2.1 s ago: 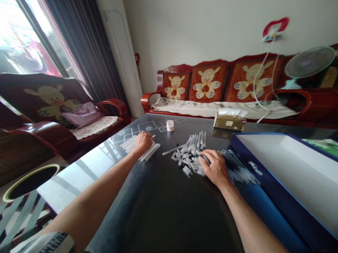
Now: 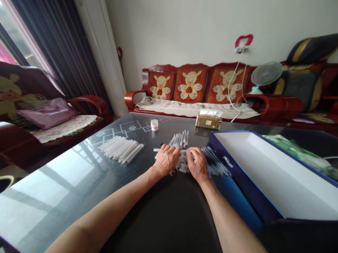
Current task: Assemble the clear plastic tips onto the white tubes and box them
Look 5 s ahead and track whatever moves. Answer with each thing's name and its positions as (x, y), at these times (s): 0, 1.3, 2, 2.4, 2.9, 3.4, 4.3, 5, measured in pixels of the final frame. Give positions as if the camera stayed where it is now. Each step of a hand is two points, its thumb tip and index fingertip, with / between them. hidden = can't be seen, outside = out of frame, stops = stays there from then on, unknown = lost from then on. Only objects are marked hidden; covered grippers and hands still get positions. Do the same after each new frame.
white plastic pen tube: (168, 150) (167, 152) (167, 154) (167, 153) (166, 152) (165, 151) (163, 148) (160, 148)
left hand: (180, 154)/(181, 151) (182, 155)/(181, 153) (182, 154)/(180, 151) (182, 154)/(180, 153) (181, 155)/(181, 152) (180, 154)/(179, 153) (176, 151)/(176, 150) (175, 149)/(174, 149)
right hand: (188, 152)/(186, 153) (188, 152)/(185, 153) (187, 153)/(185, 153) (186, 152)/(185, 153) (186, 152)/(184, 154) (185, 152)/(183, 153) (182, 151)/(181, 149) (194, 146)/(194, 140)

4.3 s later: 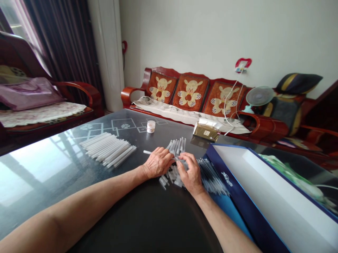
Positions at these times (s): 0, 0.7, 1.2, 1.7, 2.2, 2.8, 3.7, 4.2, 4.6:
white plastic pen tube: (160, 155) (155, 154) (155, 153) (160, 150) (172, 160) (184, 162) (169, 155) stops
thin pen refill: hidden (184, 157) (181, 159) (201, 162) hidden hidden hidden hidden hidden
clear plastic pen cap: hidden hidden hidden hidden hidden (192, 154) (183, 156) (179, 157) (180, 154)
left hand: (173, 161)/(172, 159) (173, 158)/(170, 158) (171, 157)/(174, 152) (172, 159)/(178, 156) (178, 170)/(186, 167) (176, 170)/(183, 170) (173, 156)/(172, 154) (175, 157)/(174, 158) (178, 156)/(173, 159)
right hand: (180, 162)/(179, 159) (195, 157)/(195, 151) (188, 161)/(185, 162) (201, 163)/(200, 158) (186, 148)/(184, 149) (197, 147)/(196, 152) (181, 151)/(181, 154) (181, 154)/(184, 155) (183, 152)/(184, 152)

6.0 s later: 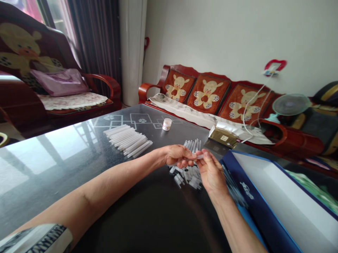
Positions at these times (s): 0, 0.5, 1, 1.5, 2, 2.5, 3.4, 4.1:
white plastic pen tube: (187, 158) (187, 158) (185, 152) (175, 145) (142, 130) hidden hidden hidden
white plastic pen tube: hidden hidden hidden hidden hidden hidden (185, 146) (182, 154)
clear plastic pen cap: (200, 156) (200, 156) (215, 155) hidden hidden hidden hidden hidden
left hand: (201, 158)/(194, 160) (197, 158)/(195, 158) (195, 151)/(191, 155) (184, 142)/(183, 146) (152, 131)/(151, 133) (145, 132)/(144, 133) (183, 148)/(186, 148) (195, 161)/(196, 157)
right hand: (206, 153)/(203, 151) (204, 153)/(204, 153) (221, 151)/(218, 148) (188, 164)/(187, 158) (189, 166)/(187, 162) (192, 166)/(189, 162) (211, 160)/(208, 153) (204, 160)/(201, 161)

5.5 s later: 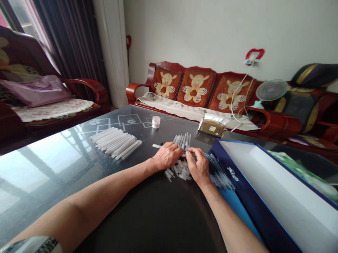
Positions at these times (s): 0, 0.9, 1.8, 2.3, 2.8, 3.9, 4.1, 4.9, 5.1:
white plastic pen tube: (168, 149) (168, 149) (168, 149) (164, 147) (160, 144) (177, 142) (185, 137) (181, 150) (180, 150)
left hand: (182, 154)/(180, 153) (182, 154)/(180, 154) (181, 154)/(182, 152) (182, 153)/(179, 151) (175, 147)/(179, 143) (182, 151)/(185, 146) (180, 140)/(179, 142) (183, 151)/(181, 151) (184, 152)/(182, 153)
right hand: (188, 153)/(187, 151) (188, 155)/(186, 152) (188, 154)/(187, 154) (190, 152)/(189, 145) (199, 154)/(196, 152) (192, 148)/(192, 148) (197, 147)/(198, 148) (194, 144)/(192, 147) (194, 145)/(194, 149)

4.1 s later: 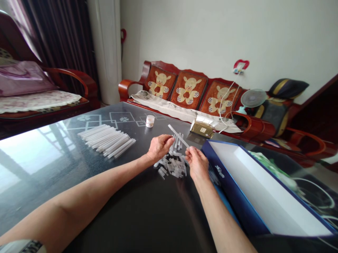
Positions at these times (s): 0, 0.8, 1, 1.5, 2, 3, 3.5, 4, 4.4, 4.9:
white plastic pen tube: (178, 137) (175, 149) (174, 149) (175, 150) (175, 150) (161, 142) (159, 138) (150, 132) (117, 137) hidden
left hand: (174, 139)/(173, 141) (177, 150)/(175, 150) (178, 151)/(176, 152) (182, 151)/(177, 158) (184, 149)/(180, 157) (169, 138)/(169, 142) (168, 137)/(168, 141) (154, 132)/(153, 135) (124, 137)/(125, 136) (137, 137)/(137, 136)
right hand: (190, 146)/(191, 147) (188, 144)/(186, 147) (187, 144)/(187, 148) (188, 145)/(188, 146) (189, 144)/(187, 144) (183, 153)/(182, 149) (174, 158)/(171, 154) (178, 156)/(177, 153) (179, 156)/(177, 153) (183, 154)/(181, 152)

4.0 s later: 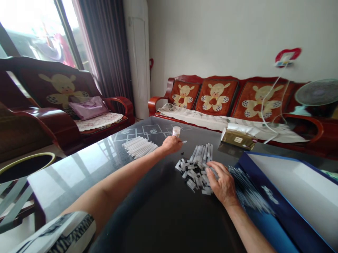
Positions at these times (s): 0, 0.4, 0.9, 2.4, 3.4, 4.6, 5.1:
white plastic pen tube: (177, 143) (149, 148) hidden hidden hidden hidden hidden
left hand: (180, 143)/(180, 146) (154, 148)/(155, 147) (165, 149)/(165, 147) unknown

